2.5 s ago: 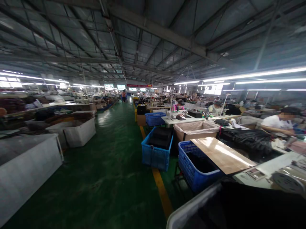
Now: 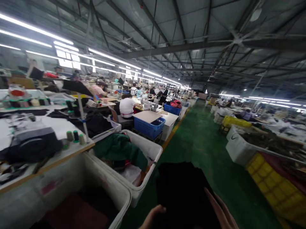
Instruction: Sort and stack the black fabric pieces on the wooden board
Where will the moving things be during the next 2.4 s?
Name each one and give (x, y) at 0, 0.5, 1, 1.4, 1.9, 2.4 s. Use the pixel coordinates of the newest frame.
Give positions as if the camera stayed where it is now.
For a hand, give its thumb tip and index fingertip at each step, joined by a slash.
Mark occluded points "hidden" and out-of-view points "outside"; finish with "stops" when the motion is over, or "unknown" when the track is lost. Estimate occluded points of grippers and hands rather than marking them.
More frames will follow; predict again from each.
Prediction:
stack of black fabric pieces: hidden (183, 145) (169, 130) (169, 121) (157, 116) (149, 114)

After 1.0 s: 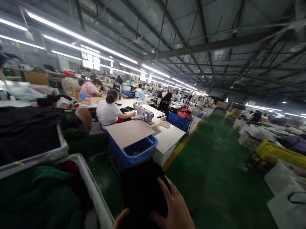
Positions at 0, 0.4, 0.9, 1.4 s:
stack of black fabric pieces: (144, 194) (157, 156) (143, 136) (138, 127)
left hand: (137, 201)/(143, 196) (148, 163)/(152, 164) (138, 143)/(139, 143) (134, 129)/(132, 129)
right hand: (158, 214)/(159, 178) (164, 155)/(166, 142) (150, 133)/(150, 124) (141, 124)/(141, 118)

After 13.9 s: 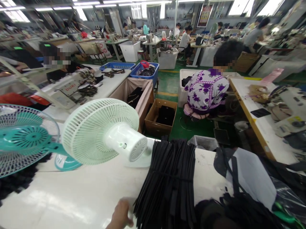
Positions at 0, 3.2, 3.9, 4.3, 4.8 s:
bundle of black straps: (168, 181) (159, 181) (166, 177) (173, 181) (217, 195)

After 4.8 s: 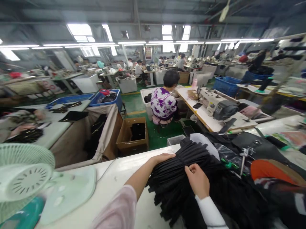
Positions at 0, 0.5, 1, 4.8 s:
bundle of black straps: (184, 178) (189, 177) (191, 164) (191, 164)
left hand: (173, 155)/(172, 159) (156, 156)/(156, 159) (122, 177)/(121, 168) (120, 181)/(118, 169)
right hand: (186, 166)/(188, 172) (188, 160)/(192, 161) (135, 143)/(136, 145) (139, 143)/(142, 147)

